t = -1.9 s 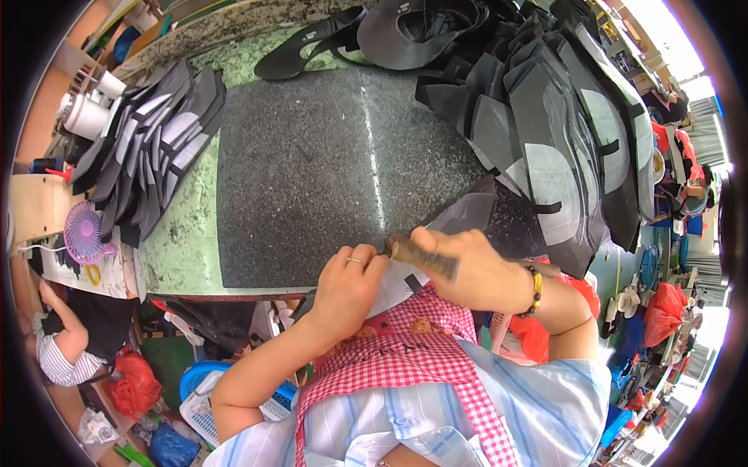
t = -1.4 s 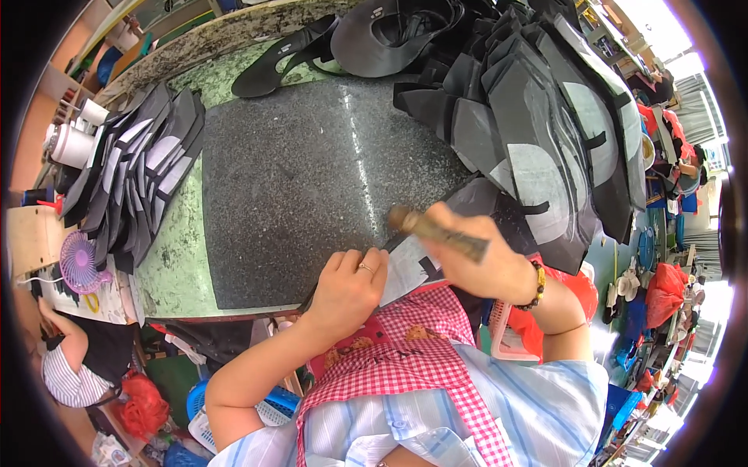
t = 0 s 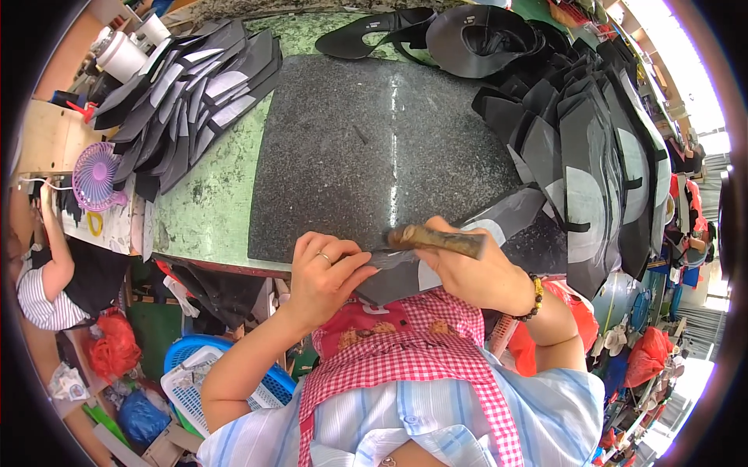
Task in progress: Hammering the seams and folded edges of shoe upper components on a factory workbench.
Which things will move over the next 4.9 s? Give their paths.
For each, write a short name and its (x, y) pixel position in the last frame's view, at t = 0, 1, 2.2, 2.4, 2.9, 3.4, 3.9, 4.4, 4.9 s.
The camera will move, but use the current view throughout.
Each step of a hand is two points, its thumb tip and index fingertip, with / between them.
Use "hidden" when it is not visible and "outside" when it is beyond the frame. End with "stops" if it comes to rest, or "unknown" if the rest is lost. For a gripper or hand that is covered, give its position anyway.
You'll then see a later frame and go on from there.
hammer: (436, 241) (507, 229) (467, 204) (467, 193) (572, 240) (653, 252) (619, 238) (611, 240) (526, 280)
grey shoe upper with white patch: (438, 259) (427, 238) (419, 242) (415, 235) (143, 38) (164, 66) stops
grey shoe upper with white patch: (583, 193) (583, 193) (583, 193) (583, 193) (583, 193) (583, 193) (578, 209) (561, 272) (409, 266)
left hand: (369, 271)/(365, 257) (436, 260)/(432, 220) (424, 271)/(414, 236) (412, 265)/(414, 232) (158, 74)/(144, 55) (533, 203)/(564, 160) (563, 239)/(588, 223) (537, 276)/(550, 274) (420, 244)/(421, 232)
right hand: (421, 264)/(411, 248) (491, 235)/(487, 217) (456, 225)/(445, 201) (461, 211)/(454, 199) (565, 241)/(557, 250) (638, 241)/(647, 232) (595, 230)/(618, 222) (592, 225)/(610, 225) (508, 287)/(507, 273)

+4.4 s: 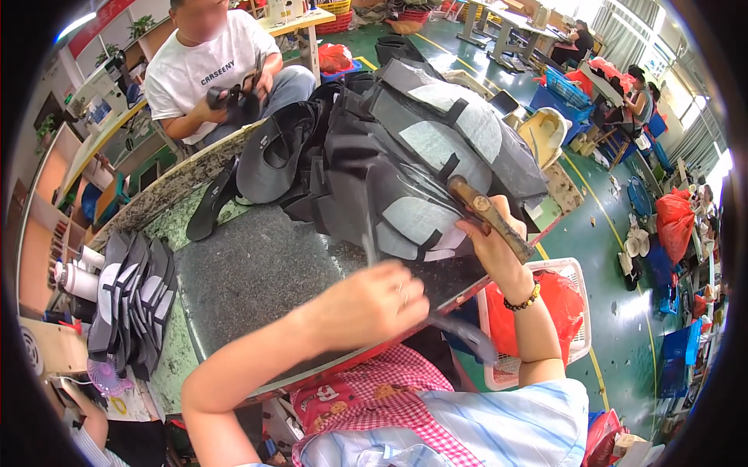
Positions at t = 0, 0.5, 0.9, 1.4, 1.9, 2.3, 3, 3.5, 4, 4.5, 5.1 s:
hammer: (490, 218) (402, 326) (384, 346) (383, 293) (378, 291) (363, 300) (380, 272) (362, 306) (339, 338) (355, 307) (339, 332)
grey shoe upper with white patch: (415, 306) (311, 361) (308, 365) (307, 362) (294, 364) (295, 368) (330, 341) (329, 343) (327, 357) (339, 337) (342, 342)
left hand: (399, 320)/(408, 312) (315, 340)/(312, 330) (339, 325)/(334, 312) (342, 328)/(342, 317) (333, 348)/(333, 328) (327, 358)/(326, 340) (336, 341)/(329, 320) (325, 349)/(319, 330) (302, 362)/(303, 352) (328, 343)/(326, 336) (304, 363)/(306, 352)
right hand: (458, 223)/(478, 207) (388, 340)/(378, 331) (378, 361)/(366, 338) (369, 311)/(357, 302) (364, 305)/(353, 297) (361, 321)/(342, 312) (372, 291)/(359, 282) (362, 317)/(344, 309) (339, 334)/(317, 330) (354, 321)/(337, 318) (340, 343)/(316, 336)

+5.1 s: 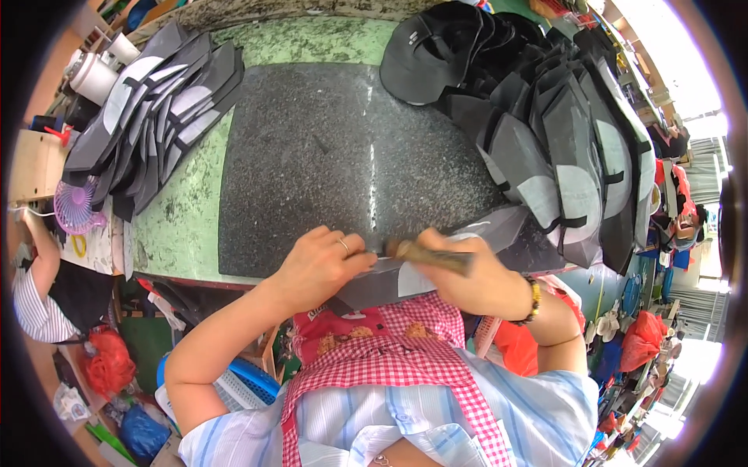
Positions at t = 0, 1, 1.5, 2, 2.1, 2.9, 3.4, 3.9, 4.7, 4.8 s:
hammer: (430, 257) (394, 244) (549, 210) (618, 246) (628, 248) (609, 223) (560, 258) (470, 274) (466, 235) (468, 228)
grey shoe upper with white patch: (428, 269) (426, 259) (460, 251) (127, 85) stops
grey shoe upper with white patch: (575, 189) (575, 189) (575, 189) (575, 189) (575, 189) (558, 203) (376, 257) (362, 271) stops
left hand: (357, 271)/(366, 259) (345, 277)/(346, 263) (367, 242)/(383, 217) (213, 102)/(201, 67) (394, 133)/(409, 87) (532, 269)/(544, 262) (385, 257)/(375, 231) (409, 246)/(414, 226) (411, 238)/(422, 227) (402, 247)/(414, 232)
right hand: (424, 269)/(400, 250) (386, 261)/(370, 250) (531, 219)/(526, 194) (610, 240)/(609, 231) (617, 243)/(620, 234) (579, 214)/(611, 214) (536, 255)/(545, 244) (457, 277)/(462, 260) (463, 246)/(451, 231) (463, 246)/(452, 232)

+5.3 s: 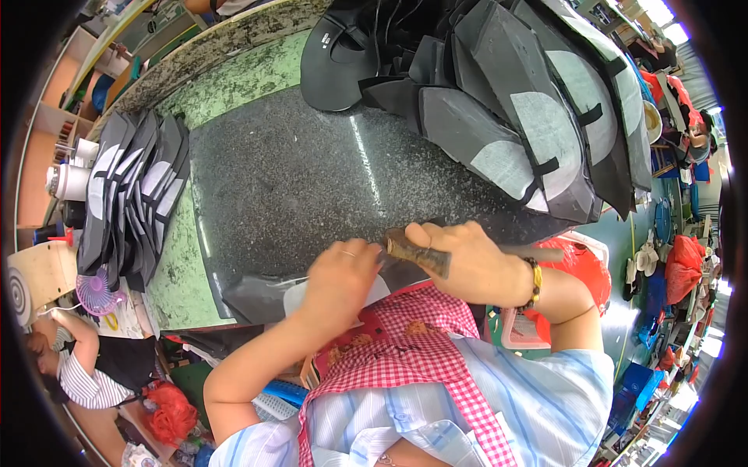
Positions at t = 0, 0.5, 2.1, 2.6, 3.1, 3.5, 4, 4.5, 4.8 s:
hammer: (418, 255) (405, 248) (380, 267) (376, 251) (403, 235) (387, 261) (362, 265) (345, 269) (466, 199)
grey shoe upper with white patch: (321, 292) (335, 293) (369, 287) (369, 290) (397, 259) (393, 259) (387, 261) (398, 250) (417, 244)
left hand: (365, 273)/(369, 248) (351, 277)/(351, 270) (344, 287)/(345, 279) (331, 295)/(332, 288) (341, 286)/(351, 275) (327, 292)/(336, 278) (327, 299)/(316, 288) (331, 299)/(322, 293) (375, 282)/(369, 248)
right hand: (422, 251)/(402, 236) (397, 265)/(380, 251) (390, 267)/(372, 250) (378, 270)/(360, 252) (402, 255)/(382, 243) (381, 276)/(369, 261) (361, 283)/(357, 267) (347, 281)/(329, 272) (446, 218)/(429, 194)

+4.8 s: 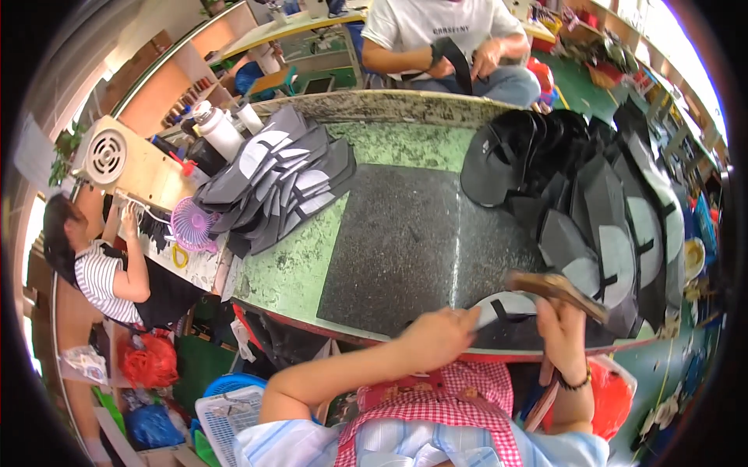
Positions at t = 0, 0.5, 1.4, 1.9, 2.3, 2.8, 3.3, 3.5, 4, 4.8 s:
hammer: (557, 294) (606, 321) (668, 267) (677, 269) (676, 262) (520, 354) (520, 352) (515, 354) (547, 317) (542, 312)
grey shoe upper with white patch: (520, 313) (269, 146) (258, 146) stops
grey shoe upper with white patch: (615, 251) (615, 251) (615, 253) (615, 262) (578, 350) (438, 336) (434, 340) (436, 338) (437, 338) (425, 336)
left hand: (462, 342)/(469, 314) (276, 170)/(268, 157) (611, 278)/(632, 257) (627, 272)/(630, 254) (605, 395)/(613, 377) (448, 330)/(437, 315) (454, 334)/(443, 317) (487, 324)/(483, 307) (481, 325)/(493, 317) (465, 343)/(480, 323)
right hand: (540, 304)/(535, 284) (594, 325)/(592, 321) (648, 261)/(676, 262) (659, 258)/(680, 258) (660, 253)/(680, 255) (507, 365)/(512, 351) (506, 354)/(517, 342) (504, 358)/(516, 344) (527, 329)/(526, 321) (516, 324)/(512, 313)

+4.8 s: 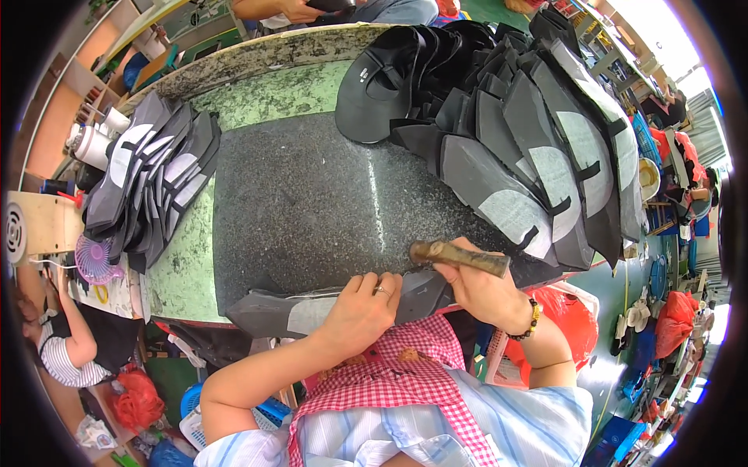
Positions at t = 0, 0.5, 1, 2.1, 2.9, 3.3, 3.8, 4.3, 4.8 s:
hammer: (460, 257) (436, 255) (463, 229) (405, 249) (418, 242) (407, 272) (420, 257) (398, 260) (365, 280)
grey shoe upper with white patch: (333, 308) (339, 306) (366, 290) (371, 300) (393, 287) (383, 292) (395, 291) (393, 287) (384, 289)
left hand: (381, 305)/(392, 279) (389, 290)/(393, 281) (380, 288)/(384, 264) (346, 306)/(351, 293) (348, 295)/(346, 284) (326, 312)/(315, 319) (354, 303)/(351, 282) (333, 317)/(342, 296) (315, 311)/(322, 301)
right hand: (432, 277)/(424, 265) (423, 268)/(418, 256) (442, 252)/(439, 242) (399, 279)/(379, 268) (411, 264)/(402, 252) (401, 288)/(386, 275) (403, 277)/(393, 263) (389, 286)/(374, 275) (360, 299)/(352, 288)

